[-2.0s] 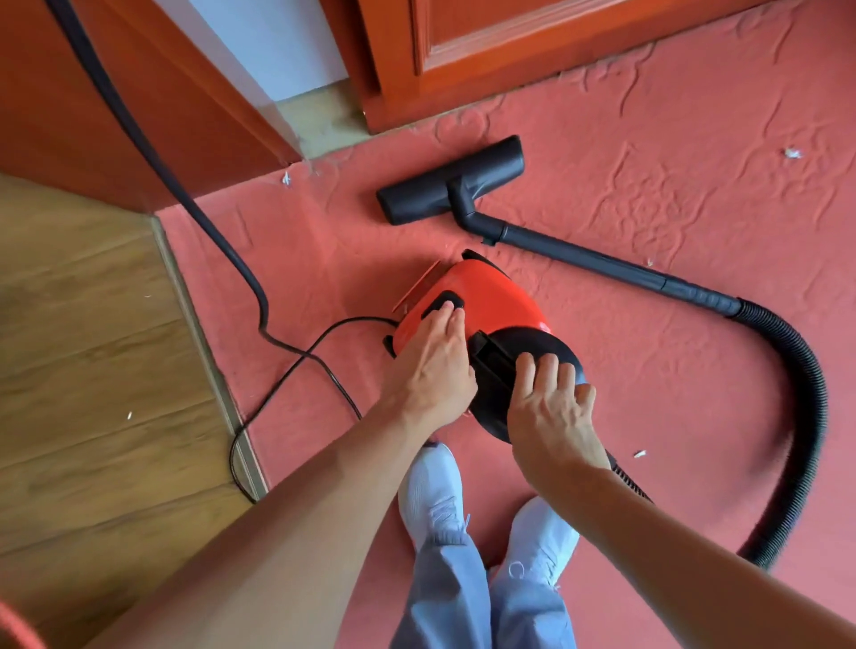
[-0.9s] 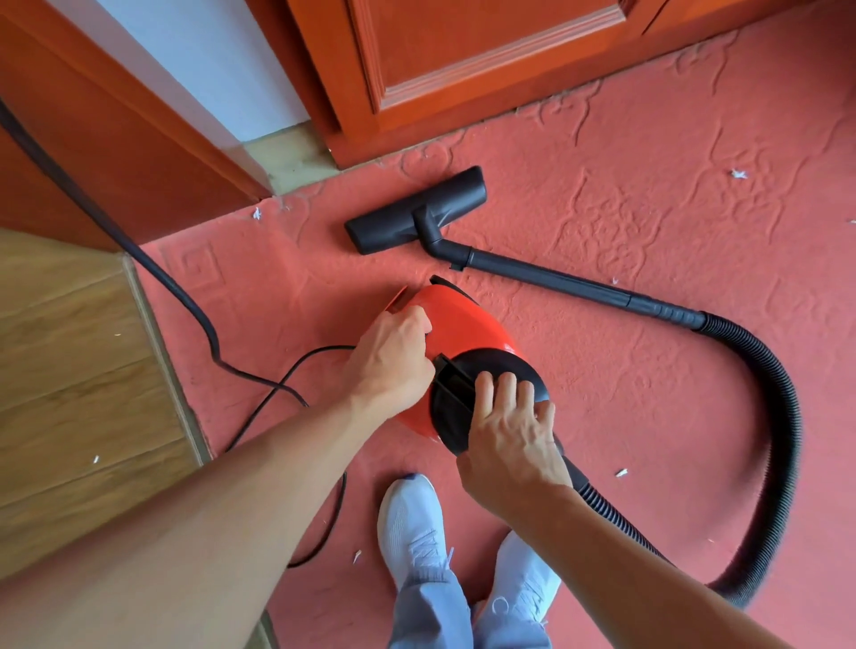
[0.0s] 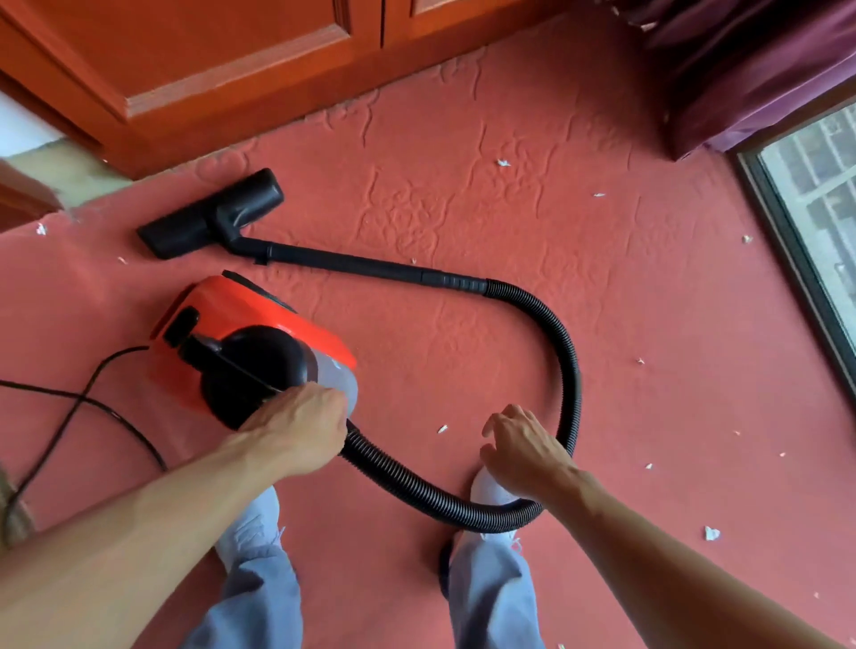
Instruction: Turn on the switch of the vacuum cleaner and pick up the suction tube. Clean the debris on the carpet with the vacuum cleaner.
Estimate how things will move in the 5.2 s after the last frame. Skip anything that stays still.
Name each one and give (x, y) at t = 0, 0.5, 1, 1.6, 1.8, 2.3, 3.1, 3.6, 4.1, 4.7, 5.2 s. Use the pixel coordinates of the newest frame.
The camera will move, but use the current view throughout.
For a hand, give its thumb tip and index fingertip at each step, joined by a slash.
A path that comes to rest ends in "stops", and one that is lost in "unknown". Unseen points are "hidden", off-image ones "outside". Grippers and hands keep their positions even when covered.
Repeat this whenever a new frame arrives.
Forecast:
black vacuum hose with suction tube and floor nozzle: (486, 286) (486, 286) (484, 286) (491, 286) (487, 283) (471, 271) (515, 434) (635, 574) (543, 589) (555, 504) outside
left hand: (334, 405)/(330, 425) (507, 426)/(499, 440) (528, 539)/(506, 527) (577, 409)/(570, 425) (642, 353)/(629, 378) (738, 374)/(730, 407) unknown
right hand: (489, 437)/(482, 423) (563, 369)/(557, 379) (540, 437)/(552, 413) (631, 395)/(637, 399) unknown

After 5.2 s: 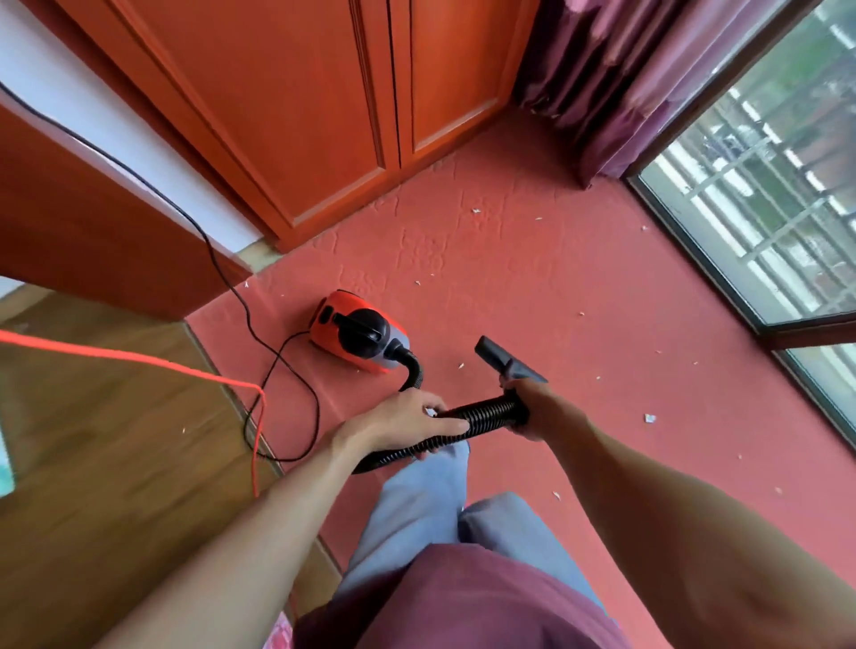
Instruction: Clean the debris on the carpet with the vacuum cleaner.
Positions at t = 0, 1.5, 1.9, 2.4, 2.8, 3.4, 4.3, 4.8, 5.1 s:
black vacuum hose with suction tube and floor nozzle: (510, 405) (423, 437) (435, 421) (403, 447) (410, 438) (416, 441) (456, 434) (510, 402) (551, 374)
left hand: (464, 426)/(453, 431) (371, 484)/(371, 481) (398, 460)/(402, 461) (379, 467)/(375, 479) (378, 471)/(385, 464) (381, 468)/(386, 469) (409, 471)/(419, 455) (480, 438)/(480, 435) (526, 393)/(529, 395)
right hand: (501, 388)/(504, 388) (425, 420)/(427, 435) (444, 410)/(442, 418) (410, 438)/(408, 444) (419, 425)/(416, 433) (424, 430)/(422, 436) (469, 432)/(459, 428) (519, 402)/(505, 400) (555, 376)/(545, 376)

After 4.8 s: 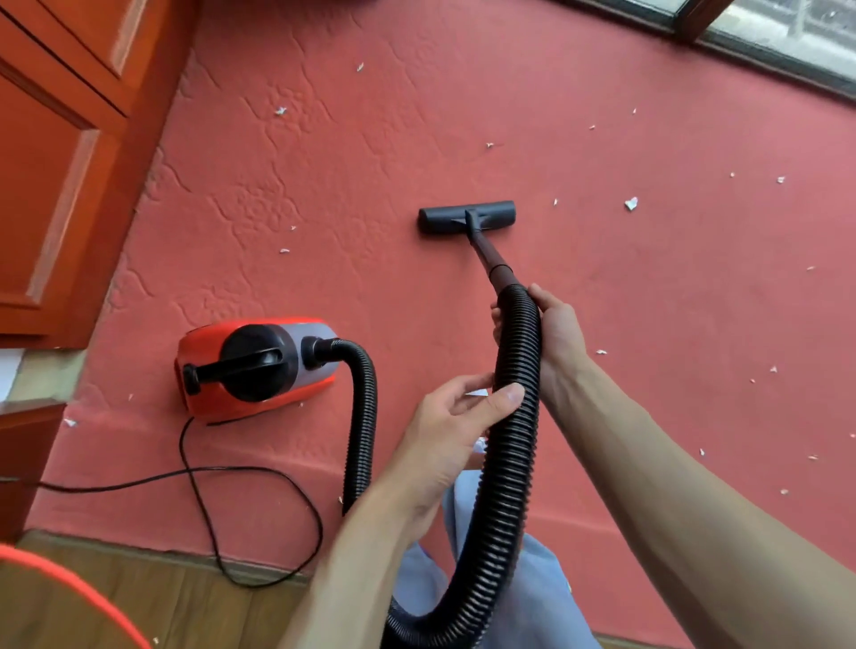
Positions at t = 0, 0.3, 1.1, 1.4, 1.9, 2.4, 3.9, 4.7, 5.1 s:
black vacuum hose with suction tube and floor nozzle: (512, 296) (539, 206) (552, 103) (554, 48) outside outside outside (648, 134) (643, 128)
left hand: (523, 392)/(513, 383) (540, 258)/(542, 260) (561, 124)/(566, 140) (542, 2)/(564, 67) outside outside outside (687, 69)/(657, 113) (689, 81)/(648, 124)
right hand: (520, 286)/(496, 299) (539, 213)/(524, 223) (551, 124)/(534, 137) (551, 83)/(536, 111) (493, 2)/(479, 24) outside outside (629, 155)/(602, 166) (628, 140)/(594, 167)

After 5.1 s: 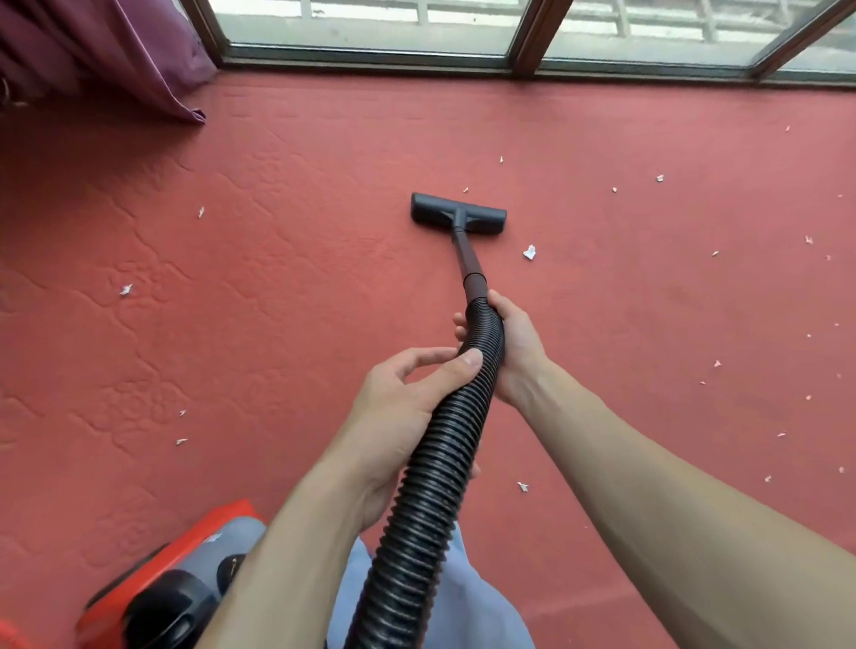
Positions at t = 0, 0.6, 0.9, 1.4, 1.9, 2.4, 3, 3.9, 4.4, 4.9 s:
black vacuum hose with suction tube and floor nozzle: (481, 313) (456, 344) (441, 420) outside outside (421, 510) (509, 469) (576, 240) (522, 221) (380, 143)
left hand: (485, 361)/(472, 358) (461, 406)/(456, 378) (449, 493)/(446, 472) outside outside outside/(393, 598) (475, 571)/(475, 525) (594, 268)/(574, 252) (523, 240)/(507, 229) (331, 85)/(318, 98)
right hand: (479, 293)/(459, 311) (458, 331)/(448, 343) (444, 395)/(437, 404) (394, 592)/(393, 565) (388, 554)/(363, 548) (439, 452)/(426, 460) (516, 432)/(505, 443) (574, 245)/(545, 262) (517, 230)/(508, 242) (398, 172)/(398, 184)

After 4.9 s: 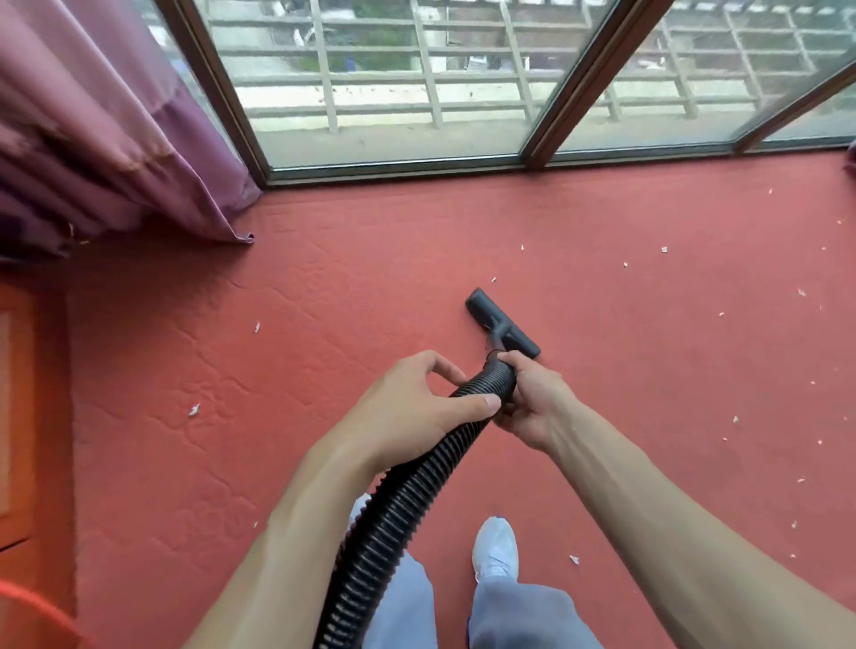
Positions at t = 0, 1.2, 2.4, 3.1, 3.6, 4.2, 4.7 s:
black vacuum hose with suction tube and floor nozzle: (498, 372) (560, 299) (625, 275) (746, 623) outside hidden hidden
left hand: (501, 397)/(474, 382) (588, 333)/(549, 320) (630, 311)/(628, 299) outside unknown
right hand: (491, 360)/(490, 367) (547, 298)/(544, 308) (606, 262)/(582, 271) (703, 559)/(668, 549) outside unknown

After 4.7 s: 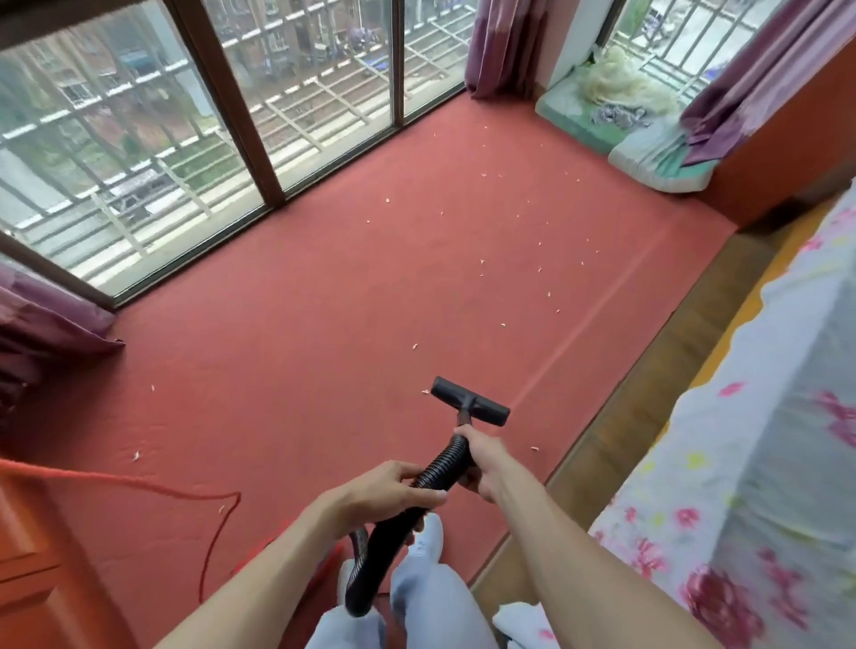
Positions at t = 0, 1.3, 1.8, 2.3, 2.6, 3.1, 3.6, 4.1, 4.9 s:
black vacuum hose with suction tube and floor nozzle: (459, 446) (494, 548) (531, 528) (533, 522) (535, 498) (486, 488) (426, 482) (412, 469) (436, 419)
left hand: (444, 501)/(435, 499) (488, 588)/(488, 568) (533, 573)/(527, 542) (531, 557)/(528, 541) (528, 538)/(527, 512) (475, 521)/(478, 501) (414, 519)/(417, 501) (403, 507)/(406, 495) (418, 442)/(425, 441)
right hand: (451, 434)/(453, 442) (487, 540)/(486, 547) (526, 517)/(524, 527) (530, 512)/(527, 520) (530, 484)/(533, 494) (483, 473)/(489, 483) (424, 466)/(431, 474) (415, 459)/(414, 468) (443, 415)/(438, 420)

